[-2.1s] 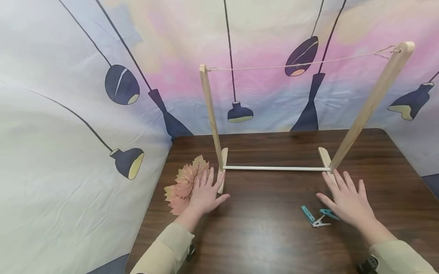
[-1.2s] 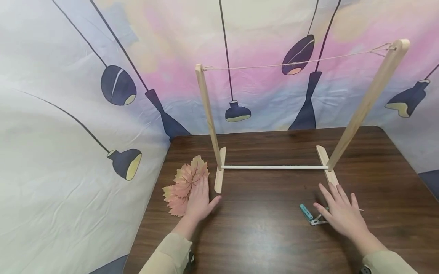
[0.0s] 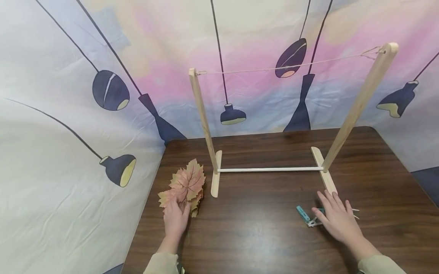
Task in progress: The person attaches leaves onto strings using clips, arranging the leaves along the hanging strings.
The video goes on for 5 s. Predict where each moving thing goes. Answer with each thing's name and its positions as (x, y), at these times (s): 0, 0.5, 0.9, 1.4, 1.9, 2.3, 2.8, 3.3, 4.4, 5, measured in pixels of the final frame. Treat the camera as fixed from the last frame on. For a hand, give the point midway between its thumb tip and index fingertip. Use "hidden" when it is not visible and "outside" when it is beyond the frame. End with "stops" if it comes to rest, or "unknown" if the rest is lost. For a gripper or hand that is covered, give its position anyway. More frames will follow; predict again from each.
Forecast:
orange maple leaf: (188, 180) (187, 180) (187, 181) (186, 180) (188, 178) (184, 177) (178, 173) (179, 174) (182, 175) (199, 176)
left hand: (177, 202) (179, 208) (177, 217) (169, 209) (165, 194) (158, 185) (150, 180) (155, 177) (160, 175) (170, 164)
right hand: (312, 200) (311, 202) (310, 204) (309, 206) (309, 208) (306, 210) (303, 215) (301, 219) (298, 217) (296, 223)

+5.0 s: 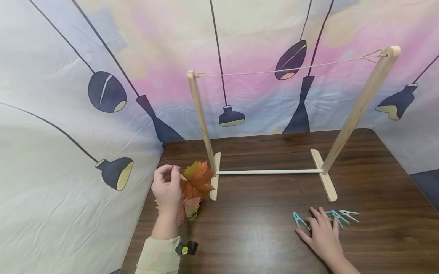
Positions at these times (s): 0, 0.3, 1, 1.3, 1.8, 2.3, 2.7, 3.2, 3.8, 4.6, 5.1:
orange maple leaf: (198, 180) (203, 179) (213, 184) (220, 186) (224, 177) (228, 179) (231, 173) (235, 169) (234, 162) (232, 152) (235, 146)
turquoise clothespin: (299, 220) (298, 220) (299, 214) (298, 209) (297, 191) (293, 172) (297, 154) (305, 127) (306, 102) (295, 77) (276, 71)
left hand: (168, 168) (175, 165) (191, 161) (198, 159) (209, 155) (213, 154) (218, 149) (221, 145) (222, 137) (225, 121) (225, 111)
right hand: (296, 226) (297, 227) (300, 219) (299, 214) (297, 194) (295, 173) (299, 153) (306, 121) (304, 93) (293, 63) (271, 58)

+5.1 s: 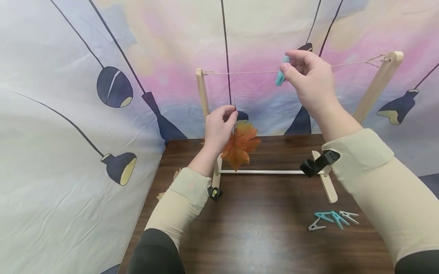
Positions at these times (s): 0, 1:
orange maple leaf: (239, 145) (242, 134)
turquoise clothespin: (283, 72) (254, 58)
left hand: (231, 110) (233, 95)
right hand: (279, 59) (251, 46)

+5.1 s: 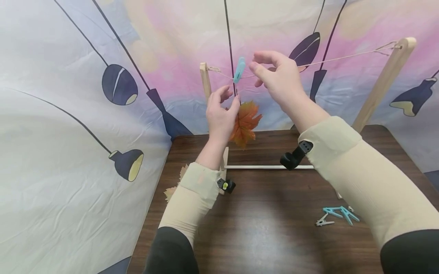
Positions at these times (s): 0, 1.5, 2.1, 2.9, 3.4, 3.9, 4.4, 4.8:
left hand: (228, 90) (212, 112) (201, 127) (192, 157) (185, 166) (187, 171) (181, 179) (177, 186)
right hand: (246, 57) (270, 105) (274, 117) (287, 131) (295, 138) (302, 148) (311, 159) (316, 167)

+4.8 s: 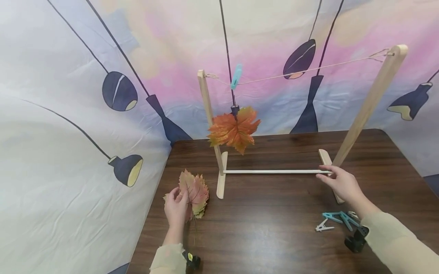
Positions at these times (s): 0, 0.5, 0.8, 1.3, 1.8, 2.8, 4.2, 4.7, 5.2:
left hand: (176, 190) (179, 197) (183, 204) (186, 209) (187, 211) (191, 207) (187, 201) (188, 199) (176, 192)
right hand: (314, 171) (315, 182) (314, 185) (316, 194) (321, 199) (324, 202) (332, 213) (332, 217) (332, 218)

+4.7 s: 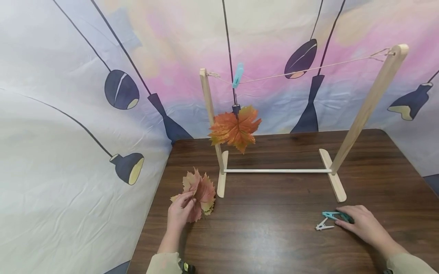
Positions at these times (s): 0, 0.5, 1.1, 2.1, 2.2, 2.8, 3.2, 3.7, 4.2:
orange maple leaf: (191, 186) (189, 184) (194, 182) (220, 177) (222, 176) (231, 172) (233, 169) (236, 171) (242, 165)
turquoise clothespin: (331, 215) (330, 215) (329, 211) (327, 198) (326, 197) (329, 181) (331, 172) (330, 162) (323, 153)
left hand: (188, 198) (177, 191) (175, 183) (201, 169) (202, 168) (210, 159) (211, 155) (216, 152) (224, 146)
right hand: (332, 217) (332, 217) (331, 215) (325, 195) (324, 194) (328, 176) (328, 166) (328, 154) (322, 144)

